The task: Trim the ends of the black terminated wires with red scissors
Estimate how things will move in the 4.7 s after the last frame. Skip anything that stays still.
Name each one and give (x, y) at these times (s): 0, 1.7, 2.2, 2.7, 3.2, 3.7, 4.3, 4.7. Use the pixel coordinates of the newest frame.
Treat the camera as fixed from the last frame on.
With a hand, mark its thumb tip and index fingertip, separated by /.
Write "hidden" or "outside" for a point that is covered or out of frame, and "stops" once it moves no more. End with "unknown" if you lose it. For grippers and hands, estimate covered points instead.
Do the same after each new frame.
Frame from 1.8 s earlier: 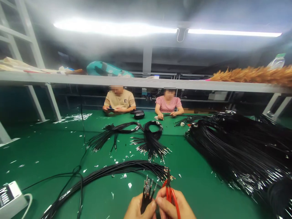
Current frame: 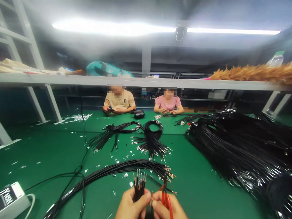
red-handled scissors: hidden (171, 193) (172, 192) (164, 190) (167, 190) (161, 195) (160, 196) (158, 196)
bundle of black terminated wires: (139, 190) (146, 193) (147, 193) (144, 193) (145, 196) (138, 187) stops
left hand: (153, 192)/(149, 197) (154, 202)/(151, 198) (156, 197)/(154, 204) (154, 193)/(149, 199) (159, 204)/(156, 207) (149, 190)/(145, 192) stops

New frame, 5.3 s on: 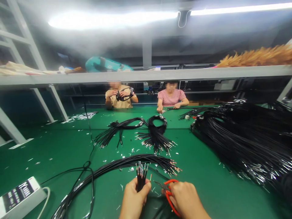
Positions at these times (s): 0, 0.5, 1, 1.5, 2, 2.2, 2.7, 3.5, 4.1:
red-handled scissors: (166, 189) (178, 180) (178, 181) (178, 181) (167, 193) (168, 195) (168, 194) (169, 193) (180, 180)
bundle of black terminated wires: (141, 180) (147, 184) (152, 188) (152, 188) (142, 182) (142, 183) (143, 183) (143, 185) (150, 188)
left hand: (152, 182)/(150, 183) (157, 182)/(154, 191) (163, 188)/(162, 196) (164, 188)/(161, 193) (153, 178)/(152, 179) (154, 178)/(153, 179) (156, 180)/(154, 179) (153, 183)/(156, 187) (164, 189)/(161, 187)
right hand: (169, 189)/(173, 194) (169, 175)/(170, 182) (164, 180)/(161, 183) (163, 180)/(162, 186) (157, 196)/(166, 213) (159, 198)/(168, 215) (159, 197)/(173, 213) (164, 201)/(179, 204) (163, 181)/(162, 185)

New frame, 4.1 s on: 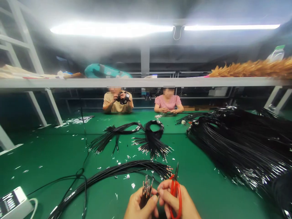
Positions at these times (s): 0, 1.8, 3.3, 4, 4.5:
red-handled scissors: (175, 186) (170, 188) (166, 191) (169, 194) (173, 194)
bundle of black terminated wires: (146, 195) (145, 195) (141, 192) (143, 194) (142, 195)
left hand: (159, 196)/(157, 195) (157, 194)/(158, 198) (153, 188)/(151, 194) (154, 191)/(152, 195) (154, 191)/(152, 197)
right hand: (158, 187)/(158, 192) (157, 193)/(153, 195) (161, 191)/(166, 197) (181, 195)/(179, 198) (185, 198)/(181, 203)

